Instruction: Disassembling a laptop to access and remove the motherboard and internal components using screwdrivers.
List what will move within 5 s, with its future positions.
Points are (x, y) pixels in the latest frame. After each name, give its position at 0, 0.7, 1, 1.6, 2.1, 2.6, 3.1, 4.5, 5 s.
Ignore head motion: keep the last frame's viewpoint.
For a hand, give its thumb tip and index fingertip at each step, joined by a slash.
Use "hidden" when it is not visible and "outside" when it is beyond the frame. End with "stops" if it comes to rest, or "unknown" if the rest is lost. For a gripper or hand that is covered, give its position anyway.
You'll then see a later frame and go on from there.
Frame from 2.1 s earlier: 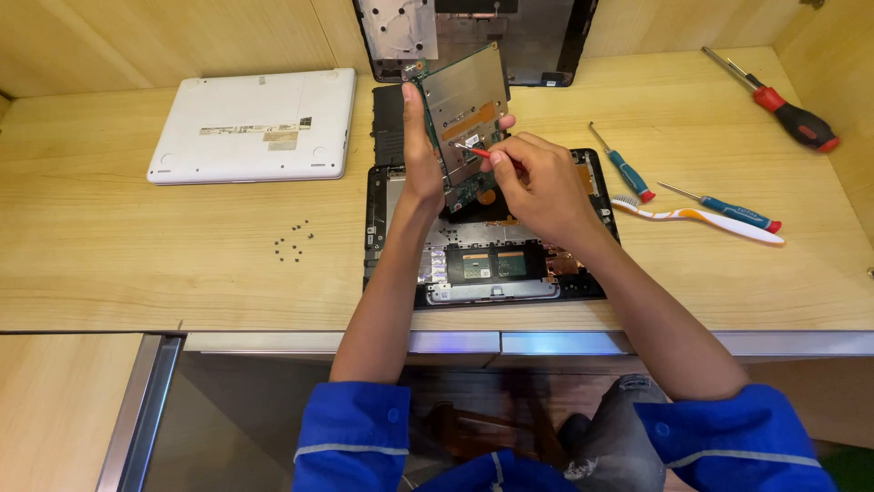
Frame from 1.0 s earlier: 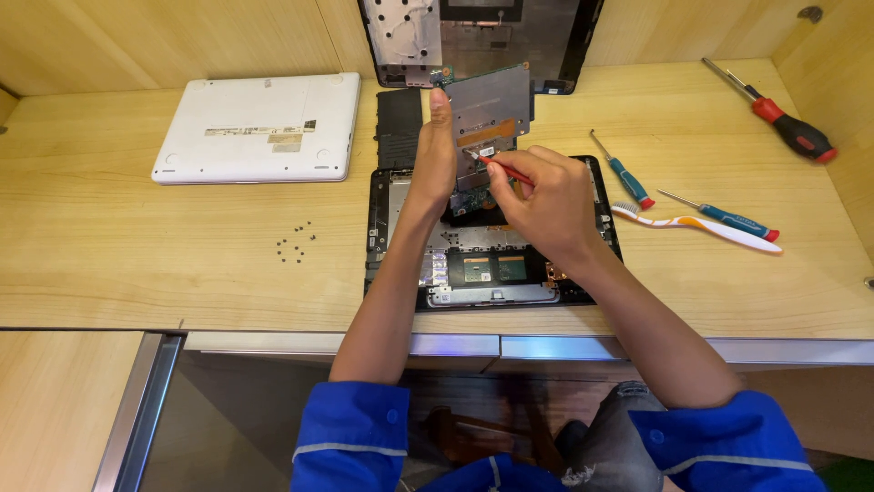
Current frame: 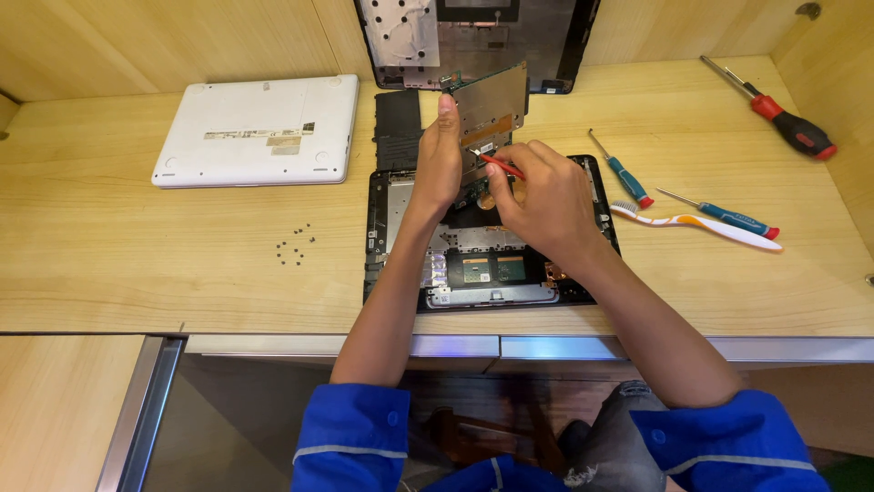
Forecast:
laptop motherboard with metal shield: (486, 128) (485, 131) (485, 133) (484, 134) (483, 135) (486, 135) (486, 133) (481, 145) (481, 144)
small red screwdriver: (503, 165) (505, 166) (504, 164) (505, 167) (505, 169) (506, 168) (507, 166) (612, 104) (632, 115)
left hand: (449, 106)/(475, 98) (452, 100)/(468, 88) (450, 89)/(470, 83) (439, 88)/(444, 73) (430, 94)/(434, 83) (439, 99)/(435, 84) (438, 105)/(434, 84) (450, 99)/(461, 94) (448, 98)/(472, 91)
right hand: (492, 163)/(497, 160) (494, 161)/(501, 169) (493, 162)/(500, 163) (493, 163)/(498, 167) (492, 166)/(498, 165) (492, 164)/(496, 162) (497, 157)/(507, 168) (609, 106)/(597, 98) (612, 104)/(607, 114)

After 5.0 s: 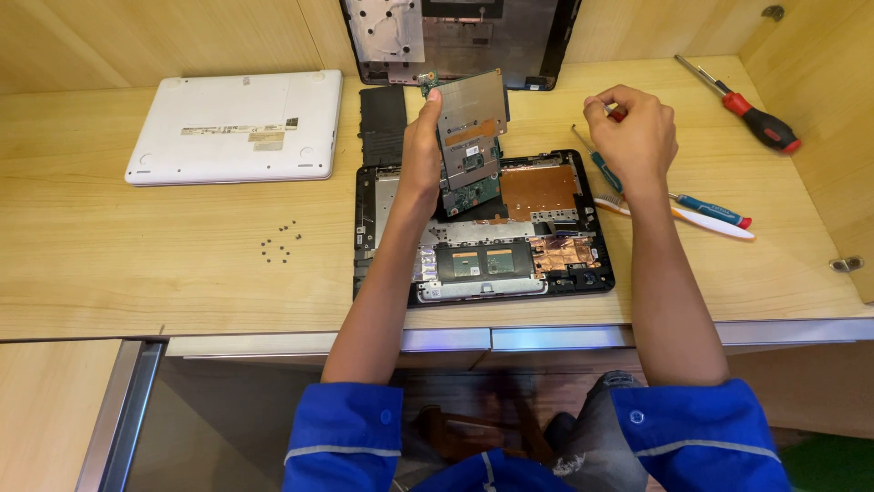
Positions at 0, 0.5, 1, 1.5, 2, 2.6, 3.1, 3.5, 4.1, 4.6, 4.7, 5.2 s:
small red screwdriver: (615, 112) (633, 104) (686, 95) (670, 110) (631, 116) (623, 140) (659, 166) (661, 168) (651, 168) (645, 171) (642, 173) (657, 161)
teal precision screwdriver with red cap: (601, 164) (601, 164) (601, 164) (601, 164) (601, 164) (607, 167) (632, 189) (642, 197) (635, 200) (631, 204) (632, 205) (646, 194)
left hand: (436, 93)/(459, 87) (437, 94)/(446, 88) (436, 93)/(436, 90) (436, 96)/(434, 94) (437, 94)/(436, 93) (439, 96)/(437, 91) (439, 96)/(437, 92) stops
right hand: (595, 101)/(591, 111) (615, 90)/(621, 98) (685, 97)/(669, 93) (662, 111)/(660, 106) (601, 121)/(602, 109) (602, 175)/(609, 150) (646, 198)/(647, 199) (642, 196)/(645, 202) (637, 186)/(643, 202) (628, 192)/(632, 203) (623, 191)/(632, 206) (628, 192)/(652, 189)

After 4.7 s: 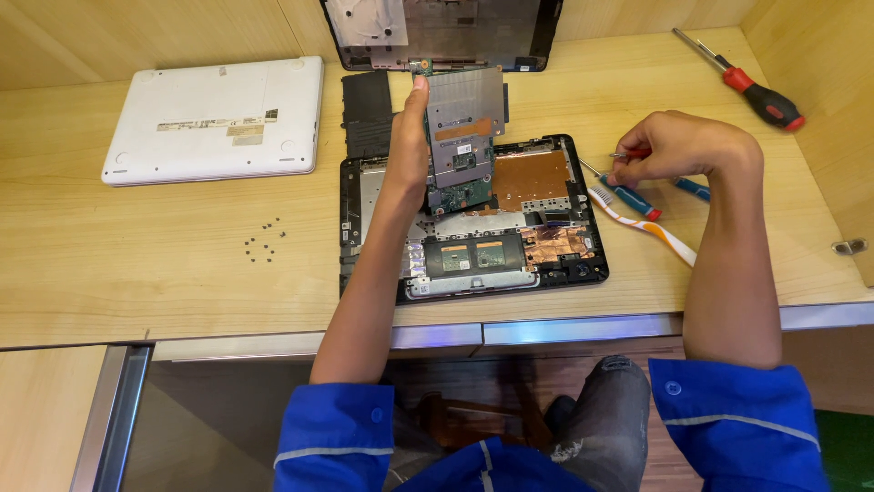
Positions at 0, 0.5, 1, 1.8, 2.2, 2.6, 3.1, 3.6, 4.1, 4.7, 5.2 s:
laptop motherboard with metal shield: (463, 138) (463, 140) (464, 141) (465, 142) (467, 142) (467, 142) (467, 142) (463, 141) (463, 132) (471, 125) (473, 123)
small red screwdriver: (635, 156) (650, 142) (611, 128) (621, 88) (653, 123) (659, 120) (637, 105) (562, 93) (719, 7) (519, 125) (517, 118)
teal precision screwdriver with red cap: (623, 191) (638, 180) (636, 178) (636, 171) (636, 171) (636, 171) (609, 138) stops
left hand: (419, 83)/(420, 77) (422, 84)/(426, 77) (423, 84)/(425, 78) (423, 88)/(426, 79) (426, 85)/(427, 80) (427, 85)/(429, 82) (427, 86)/(428, 80) (417, 88)/(422, 84) (415, 83)/(422, 86) (429, 84)/(438, 82) (437, 94)/(447, 77)
right hand: (616, 176)/(625, 191) (621, 176)/(646, 172) (594, 138)/(599, 136) (620, 94)/(610, 87) (630, 146)/(624, 134) (638, 135)/(635, 132) (621, 119)/(621, 104) (564, 101)/(541, 73) (718, 11)/outside (511, 127)/(509, 121) (519, 120)/(512, 119)

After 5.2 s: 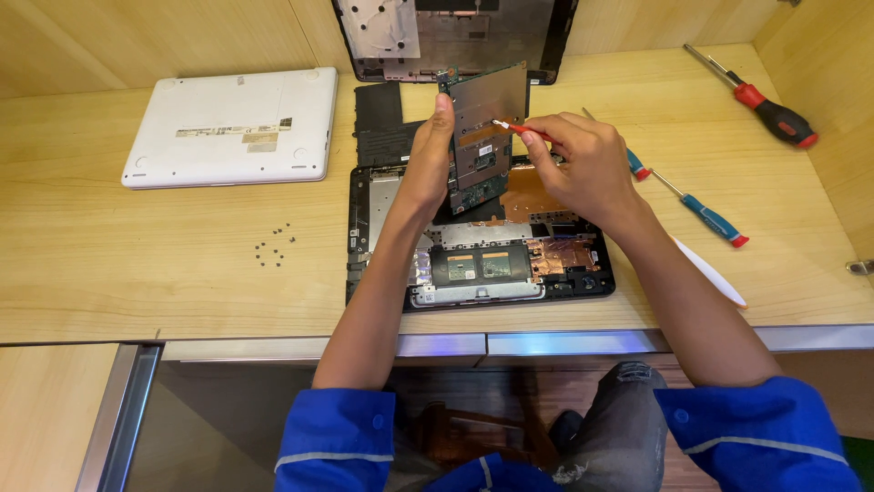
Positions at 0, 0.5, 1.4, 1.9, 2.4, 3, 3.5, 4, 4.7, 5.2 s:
laptop motherboard with metal shield: (482, 135) (504, 132) (501, 126) (502, 121) (516, 123) (514, 123) (510, 126) (515, 122) stops
small red screwdriver: (526, 131) (537, 138) (527, 139) (527, 141) (536, 157) (525, 150) (529, 150) (531, 147) (535, 145) (550, 150)
left hand: (447, 106)/(458, 90) (473, 126)/(501, 116) (483, 120)/(513, 92) (482, 118)/(511, 92) (495, 124)/(527, 95) (496, 139)/(525, 105) (497, 140)/(521, 100) (494, 133)/(517, 94) (497, 126)/(521, 94) (493, 124)/(519, 93)
right hand: (528, 133)/(521, 132) (552, 138)/(538, 170) (532, 150)/(534, 153) (526, 144)/(528, 145) (534, 150)/(542, 170) (532, 147)/(528, 181) (525, 156)/(541, 164) (542, 142)/(522, 163) (546, 140)/(539, 162) (536, 147)/(545, 148)

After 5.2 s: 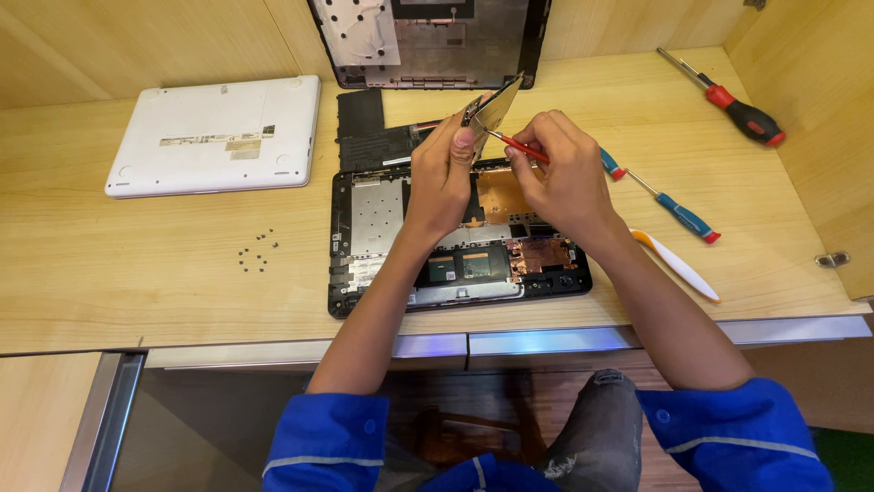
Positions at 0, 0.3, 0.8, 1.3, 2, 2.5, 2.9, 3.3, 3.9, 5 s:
laptop motherboard with metal shield: (489, 122) (491, 123) (488, 122) (490, 121) (491, 120) (501, 121) (488, 120) (489, 120) (486, 122) (469, 129)
small red screwdriver: (524, 149) (511, 143) (522, 151) (522, 150) (525, 151) (517, 147) (523, 150) (518, 145) (519, 145) (539, 138)
left hand: (464, 124)/(491, 93) (467, 126)/(492, 93) (463, 126)/(490, 91) (467, 125)/(491, 93) (466, 127)/(490, 93) (479, 133)/(507, 97) (459, 129)/(487, 99) (460, 125)/(488, 97) (453, 127)/(481, 109) (429, 122)/(457, 143)
right hand: (511, 146)/(520, 147) (516, 144)/(518, 167) (510, 152)/(508, 150) (513, 152)/(507, 151) (512, 149)/(516, 147) (525, 147)/(532, 167) (512, 149)/(519, 148) (518, 144)/(518, 156) (507, 149)/(512, 144) (534, 137)/(531, 133)

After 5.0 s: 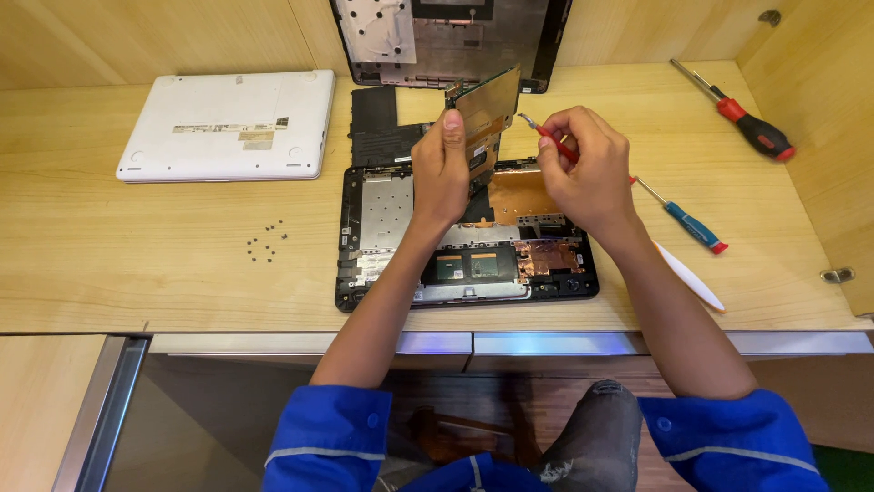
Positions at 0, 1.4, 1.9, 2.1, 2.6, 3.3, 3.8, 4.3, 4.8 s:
small red screwdriver: (553, 142) (646, 109) (646, 103) (640, 112) (646, 94) (658, 103) (648, 91) (510, 127) (498, 149)
teal precision screwdriver with red cap: (618, 162) (618, 162) (618, 162) (618, 162) (618, 88) (619, 91) (605, 100) stops
left hand: (446, 121)/(471, 143) (456, 120)/(463, 155) (459, 116)/(465, 155) (453, 122)/(481, 139) (458, 118)/(463, 156) (460, 119)/(466, 154) (451, 114)/(459, 154) (446, 121)/(454, 109) (449, 114)/(461, 104)
right hand: (548, 141)/(545, 136) (627, 102)/(619, 107) (635, 112)/(618, 115) (608, 133)/(621, 131) (619, 99)/(644, 93) (648, 108)/(651, 113) (649, 99)/(626, 90) (522, 137)/(504, 115) (505, 155)/(498, 146)

